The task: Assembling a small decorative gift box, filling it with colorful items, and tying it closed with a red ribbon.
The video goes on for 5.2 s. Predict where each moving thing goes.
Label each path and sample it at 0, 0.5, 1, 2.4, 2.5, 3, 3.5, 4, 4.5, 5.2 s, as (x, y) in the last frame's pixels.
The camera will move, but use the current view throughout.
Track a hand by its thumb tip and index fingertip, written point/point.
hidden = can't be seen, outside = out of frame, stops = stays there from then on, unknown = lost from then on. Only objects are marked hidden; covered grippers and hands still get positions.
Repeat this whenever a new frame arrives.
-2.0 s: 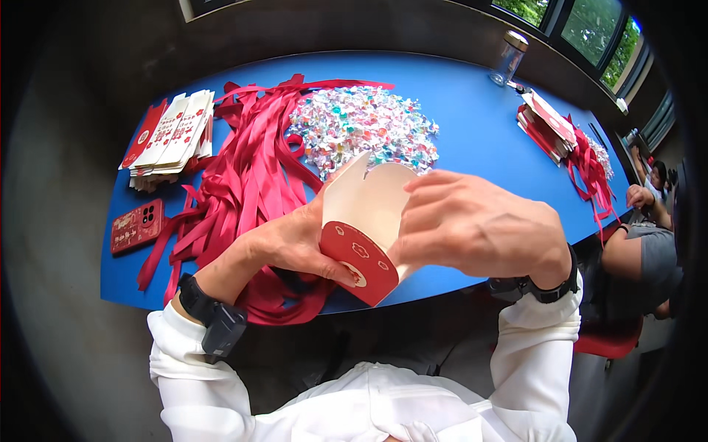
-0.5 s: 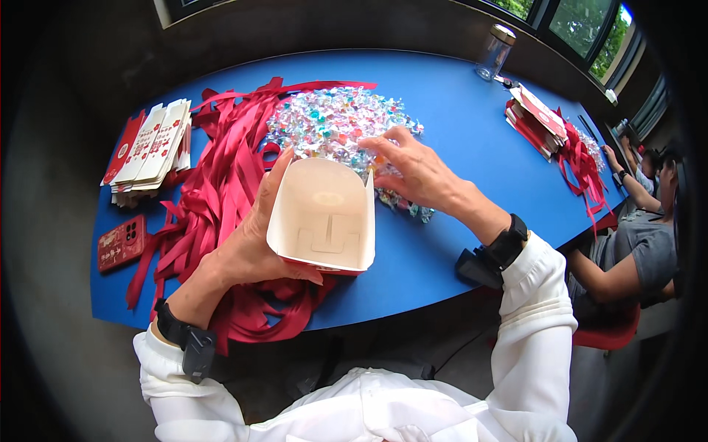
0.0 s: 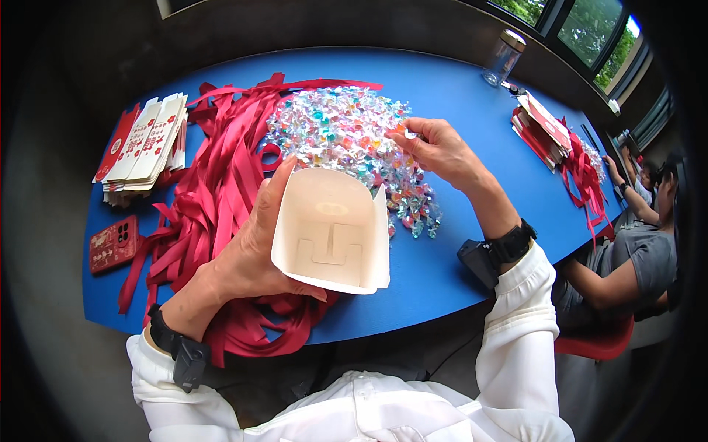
red and cream paper gift box: (330, 232) (329, 209) (322, 196) (324, 206) (325, 206) (324, 205) (310, 208) (323, 205) (326, 224) (328, 210)
handful of colorful wrapped candies: (400, 134) (407, 144) (398, 138) (364, 148) (365, 148) (371, 152) (421, 108) (434, 107) hidden hidden
left hand: (318, 296)/(291, 159) (322, 273)/(274, 147) (313, 251)/(269, 141) (320, 272)/(273, 141) (321, 273)/(273, 141) (319, 274)/(276, 144) (288, 255)/(283, 163) (314, 264)/(283, 152) (320, 284)/(283, 150) (317, 279)/(285, 153)
right hand: (392, 134)/(393, 142) (397, 127)/(390, 127) (381, 125)/(382, 129) (325, 162)/(318, 146) (327, 161)/(320, 147) (322, 159)/(319, 142) (384, 99)/(381, 106) (392, 104)/(390, 102) (365, 186)/(319, 170) (436, 146)/(441, 138)

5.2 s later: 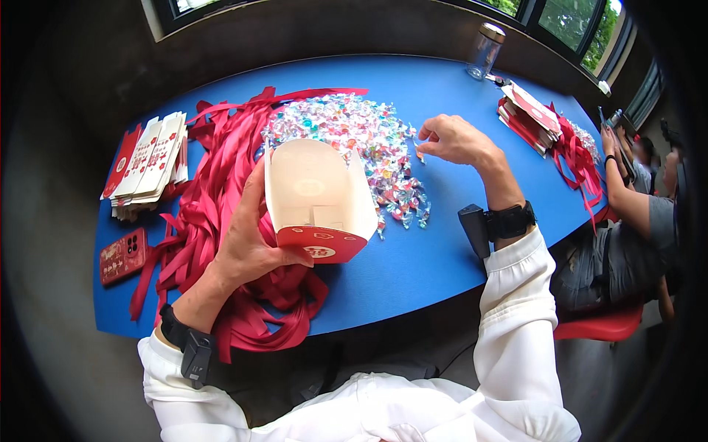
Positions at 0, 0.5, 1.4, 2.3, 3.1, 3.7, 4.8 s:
red and cream paper gift box: (317, 204) (320, 208) (311, 202) (307, 213) (322, 216) (331, 224) (330, 230)
left hand: (312, 268)/(276, 157) (313, 275)/(272, 155) (317, 257)/(252, 146) (307, 266)/(245, 167) (318, 261)/(298, 241) (322, 229)/(319, 225) (318, 224)/(316, 218)
right hand: (417, 140)/(422, 133) (387, 118)/(382, 113) (343, 203)/(335, 175) (344, 211)/(344, 204) (336, 202)/(341, 201) (346, 202)/(348, 206) (340, 219)/(329, 211)

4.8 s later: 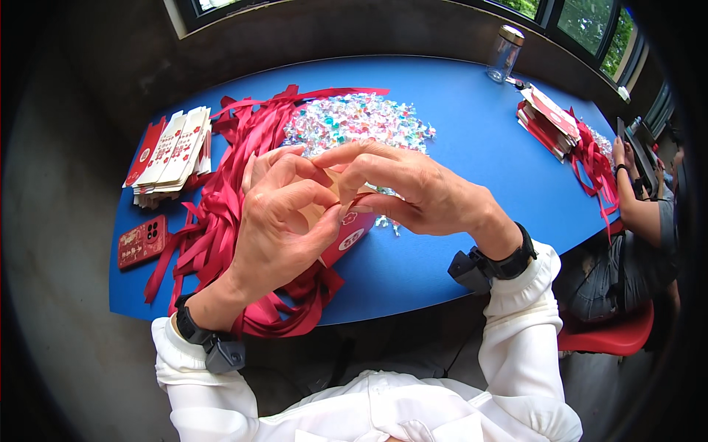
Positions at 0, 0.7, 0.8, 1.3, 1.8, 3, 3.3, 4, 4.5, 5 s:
red and cream paper gift box: (345, 219) (343, 216) (341, 215) (343, 214) (332, 210) (338, 208) (340, 211) (333, 210) (329, 208) (327, 209)
handful of colorful wrapped candies: hidden hidden hidden hidden hidden (334, 218) (335, 222) (336, 222) (336, 234) (335, 234)
left hand: (335, 213)/(333, 207) (327, 218)/(330, 210) (331, 216)/(330, 211) (323, 214)/(318, 196) (295, 182)/(298, 139) (300, 150)/(310, 158) (302, 157)/(313, 156) (296, 159)/(291, 155) stops
right hand: (355, 208)/(345, 200) (355, 214)/(350, 201) (350, 212)/(353, 201) (369, 170)/(369, 162) (331, 152)/(324, 146) (329, 149)/(320, 141) (333, 158)/(323, 140) (319, 151)/(318, 144) (312, 145)/(312, 142) (312, 145)/(304, 144)

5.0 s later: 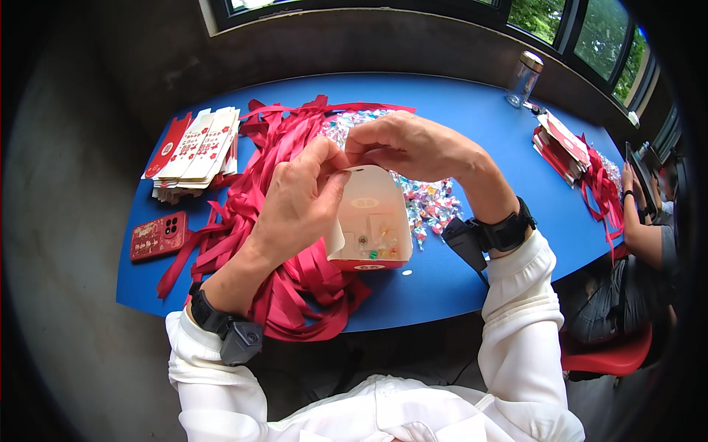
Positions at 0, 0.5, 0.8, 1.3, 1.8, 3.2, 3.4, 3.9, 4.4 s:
red and cream paper gift box: (370, 221) (370, 220) (382, 229) (387, 226) (392, 219) (365, 219) (390, 217) (404, 214) (395, 222)
left hand: (341, 171)/(338, 166) (341, 169)/(336, 167) (353, 165)/(337, 160) (351, 186)/(344, 184) (357, 194)/(354, 174) (319, 151)/(338, 156) (346, 161)/(361, 167) (388, 195)/(368, 146) (379, 215)/(376, 170)
right hand: (358, 159)/(350, 157) (392, 159)/(391, 153) (421, 211)/(416, 169) (400, 217)/(390, 191) (403, 195)/(391, 166) (389, 219)/(368, 201) (413, 190)/(396, 176) (408, 233)/(406, 163) (408, 217)/(409, 184)

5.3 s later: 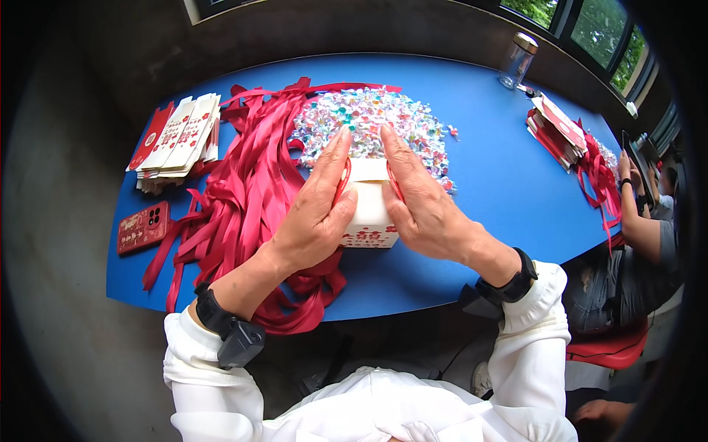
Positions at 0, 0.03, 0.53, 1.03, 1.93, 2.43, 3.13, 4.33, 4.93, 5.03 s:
single red ribbon: hidden hidden hidden hidden hidden hidden (212, 153) (448, 160) (480, 221) (476, 221)
left hand: (347, 185)/(346, 132) (346, 186)/(345, 132) (339, 176)/(331, 124) (375, 202)/(358, 147) (380, 235)/(366, 158) (270, 155)/(283, 128) (183, 131)/(198, 98) (376, 144)/(377, 155) (414, 172)/(409, 166) (413, 176)/(410, 164)
right hand: (388, 188)/(382, 127) (389, 188)/(381, 127) (381, 176)/(379, 132) (363, 210)/(369, 146) (361, 197)/(349, 144) (357, 207)/(334, 184) (367, 204)/(347, 158) (499, 134)/(504, 98) (436, 152)/(430, 166) (440, 148)/(436, 166)

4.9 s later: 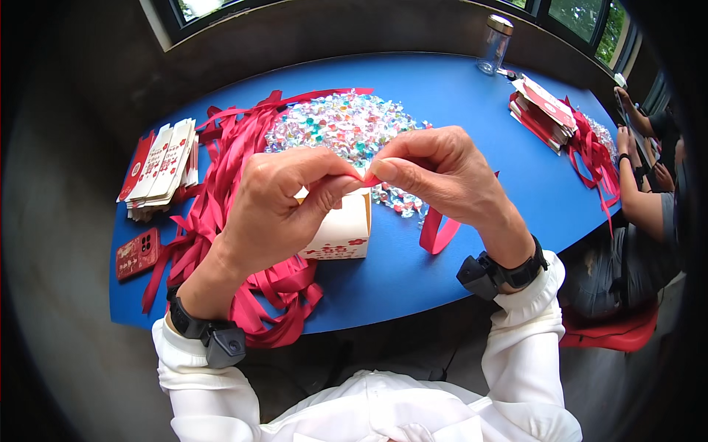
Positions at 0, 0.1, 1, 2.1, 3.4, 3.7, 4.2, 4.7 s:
single red ribbon: (434, 230) (431, 229) (448, 238) (443, 242) (435, 247) (426, 250) stops
left hand: (353, 185)/(348, 179) (357, 189)/(352, 177) (357, 223)/(354, 168) (341, 195)/(347, 175) (350, 203)/(353, 162) (352, 205)/(353, 163) unknown
right hand: (373, 162)/(374, 176) (379, 156)/(383, 174) (395, 170)/(380, 164) (382, 181)/(368, 177) (377, 175)/(371, 168) (377, 178)/(372, 181) (368, 196)/(361, 180) (374, 179)/(365, 173)

